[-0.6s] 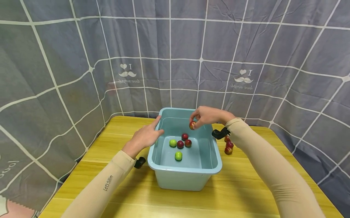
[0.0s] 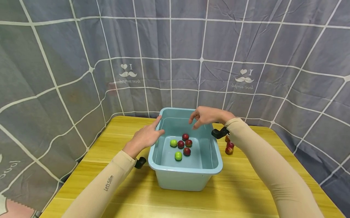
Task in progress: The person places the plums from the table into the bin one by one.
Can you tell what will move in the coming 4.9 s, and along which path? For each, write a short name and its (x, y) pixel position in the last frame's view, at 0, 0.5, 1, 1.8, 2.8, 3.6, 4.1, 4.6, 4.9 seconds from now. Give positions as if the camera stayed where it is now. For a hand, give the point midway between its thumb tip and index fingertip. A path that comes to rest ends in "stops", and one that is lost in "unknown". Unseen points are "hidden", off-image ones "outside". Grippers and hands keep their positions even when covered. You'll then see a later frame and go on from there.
right hand: (190, 127) (204, 123) (221, 125) (229, 136) (230, 141) (229, 144) (230, 144) stops

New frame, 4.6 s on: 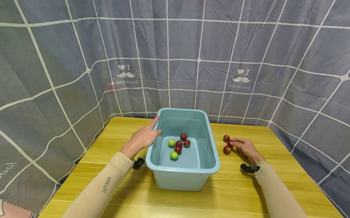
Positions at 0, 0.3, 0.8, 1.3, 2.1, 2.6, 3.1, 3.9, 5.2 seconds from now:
red plum: (230, 144) (231, 143) (232, 139) (229, 131) (221, 121) (210, 121) (200, 123) (186, 129) (189, 148)
right hand: (229, 142) (230, 142) (232, 138) (229, 131) (220, 120) (209, 120) (198, 122) (184, 131) (193, 128)

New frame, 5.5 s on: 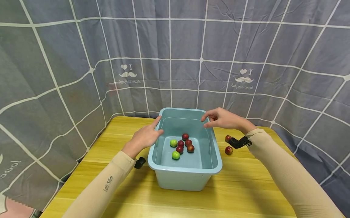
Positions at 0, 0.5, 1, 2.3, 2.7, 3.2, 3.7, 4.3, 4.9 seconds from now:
red plum: (229, 150) (229, 150) (229, 150) (229, 150) (229, 150) (228, 150) (228, 150) (229, 148) (229, 138)
right hand: (201, 124) (218, 122) (226, 128) (230, 145) (228, 145) (227, 147) (227, 149) (228, 147) (228, 137)

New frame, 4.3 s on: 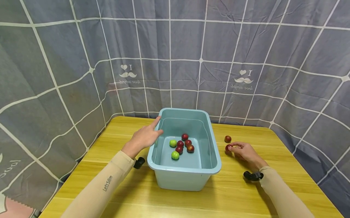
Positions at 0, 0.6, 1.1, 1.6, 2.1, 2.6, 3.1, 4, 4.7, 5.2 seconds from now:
red plum: (229, 148) (228, 138) (225, 131) (220, 125) (212, 122) (199, 124) (190, 128) (185, 139) (183, 152) (181, 162)
right hand: (227, 147) (227, 137) (224, 130) (218, 125) (210, 122) (198, 124) (188, 129) (182, 141) (194, 125) (212, 119)

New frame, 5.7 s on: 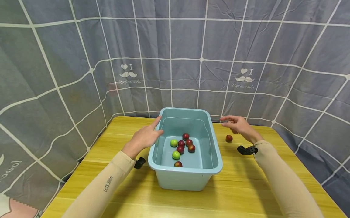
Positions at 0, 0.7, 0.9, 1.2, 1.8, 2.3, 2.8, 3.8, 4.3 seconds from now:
red plum: (229, 139) (229, 139) (229, 139) (229, 139) (229, 139) (228, 139) (228, 140) (224, 128) (222, 123)
right hand: (220, 123) (225, 129) (226, 130) (227, 134) (226, 136) (226, 138) (226, 138) (222, 128) (220, 122)

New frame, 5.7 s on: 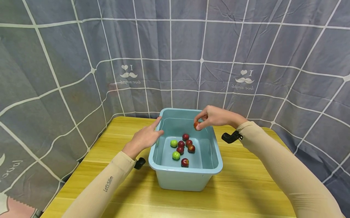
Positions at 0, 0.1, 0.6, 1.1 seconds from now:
red plum: (196, 125) (195, 126) (187, 130) (189, 135)
right hand: (193, 127) (192, 129) (184, 134) (187, 139)

